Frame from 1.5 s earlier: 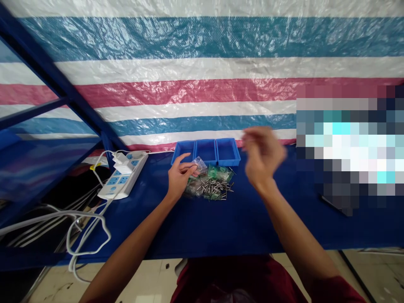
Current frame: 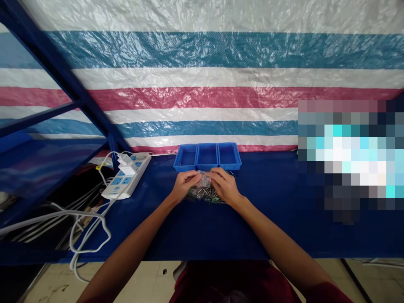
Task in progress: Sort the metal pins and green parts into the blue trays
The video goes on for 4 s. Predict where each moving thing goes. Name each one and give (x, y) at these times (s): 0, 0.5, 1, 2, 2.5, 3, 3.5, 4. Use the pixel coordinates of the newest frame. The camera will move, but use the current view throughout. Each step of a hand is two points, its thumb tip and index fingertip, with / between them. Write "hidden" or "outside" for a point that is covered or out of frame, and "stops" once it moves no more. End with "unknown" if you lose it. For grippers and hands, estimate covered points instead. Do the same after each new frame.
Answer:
small clear plastic bag: (205, 179) (206, 176) (206, 176) (207, 173) (205, 169) (205, 165) (206, 169) (204, 168)
left hand: (201, 175)/(201, 178) (205, 177)/(204, 181) (205, 178)/(203, 166) (204, 176)/(205, 175) (204, 174)/(203, 165) (203, 165)/(203, 163) (203, 171)/(204, 169) (202, 170)/(203, 165)
right hand: (212, 178)/(204, 175) (213, 176)/(208, 173) (212, 176)/(208, 177) (214, 176)/(207, 168) (213, 173)/(206, 169) (210, 165)/(206, 164) (210, 173)/(203, 169) (214, 173)/(202, 165)

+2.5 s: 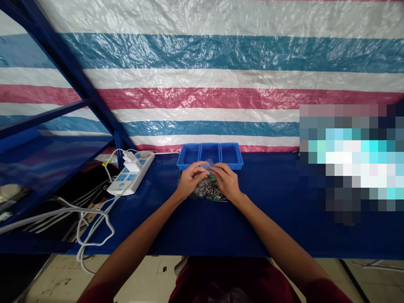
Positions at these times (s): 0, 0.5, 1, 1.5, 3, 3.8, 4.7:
small clear plastic bag: (208, 168) (208, 164) (208, 168) (207, 167) (206, 179) (230, 155) (230, 155)
left hand: (207, 173)/(206, 164) (206, 164)/(206, 162) (205, 170)/(206, 168) (204, 169)/(205, 164) (199, 165)/(201, 173) (206, 173)/(207, 174) (207, 171)/(206, 162)
right hand: (215, 172)/(208, 168) (213, 165)/(208, 164) (212, 172)/(206, 169) (217, 172)/(205, 165) (208, 178)/(209, 182) (225, 173)/(224, 173) (215, 172)/(208, 166)

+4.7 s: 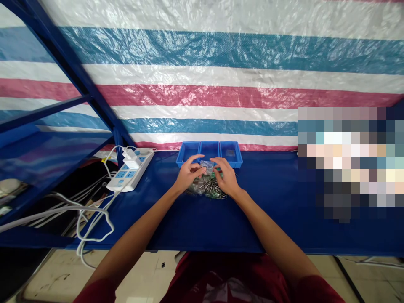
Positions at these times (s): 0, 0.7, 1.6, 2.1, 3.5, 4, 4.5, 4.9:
left hand: (207, 169)/(206, 160) (208, 174)/(208, 162) (205, 168)/(205, 168) (204, 167)/(206, 168) (203, 166)/(206, 168) (206, 169)/(204, 167) (208, 171)/(208, 172) (206, 169)/(205, 172)
right hand: (215, 170)/(208, 164) (213, 168)/(210, 168) (212, 169)/(209, 168) (212, 169)/(208, 170) (214, 168)/(209, 169) (212, 168)/(210, 171) (214, 167)/(211, 169) (212, 169)/(210, 172)

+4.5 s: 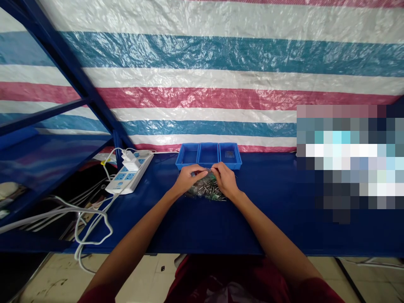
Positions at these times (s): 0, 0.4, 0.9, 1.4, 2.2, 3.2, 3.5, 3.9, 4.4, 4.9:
small clear plastic bag: (210, 172) (208, 171) (229, 156) stops
small green plastic bag: hidden hidden (215, 174) (216, 174) (215, 174) (206, 172) (208, 169) stops
left hand: (207, 173)/(207, 174) (205, 171)/(204, 174) (200, 165)/(202, 170) (205, 174)/(206, 170) (203, 172)/(206, 171) (206, 171)/(203, 160) (204, 171)/(205, 166) (204, 171)/(203, 174) (202, 168)/(199, 172) (201, 167)/(205, 168)
right hand: (213, 169)/(210, 171) (211, 171)/(210, 174) (226, 159)/(225, 163) (213, 178)/(213, 170) (214, 173)/(213, 175) (216, 171)/(207, 167) (217, 169)/(211, 168) (212, 170)/(212, 171) (213, 170)/(209, 170) (213, 170)/(209, 168)

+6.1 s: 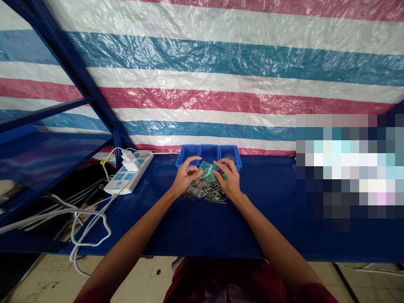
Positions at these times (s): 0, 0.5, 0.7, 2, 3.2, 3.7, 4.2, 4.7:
small green plastic bag: (208, 172) (207, 171) (207, 171) (206, 168) (210, 155) stops
left hand: (204, 171)/(203, 161) (205, 172)/(204, 174) (205, 172)/(204, 167) (203, 170)/(202, 168) (190, 160)/(193, 163) (199, 178)/(204, 174) (202, 169)/(203, 168) (206, 171)/(204, 168)
right hand: (216, 171)/(211, 165) (212, 171)/(212, 172) (212, 171)/(212, 173) (211, 172)/(210, 172) (220, 167)/(219, 166) (218, 176)/(217, 177) (211, 171)/(209, 171) (212, 171)/(212, 176)

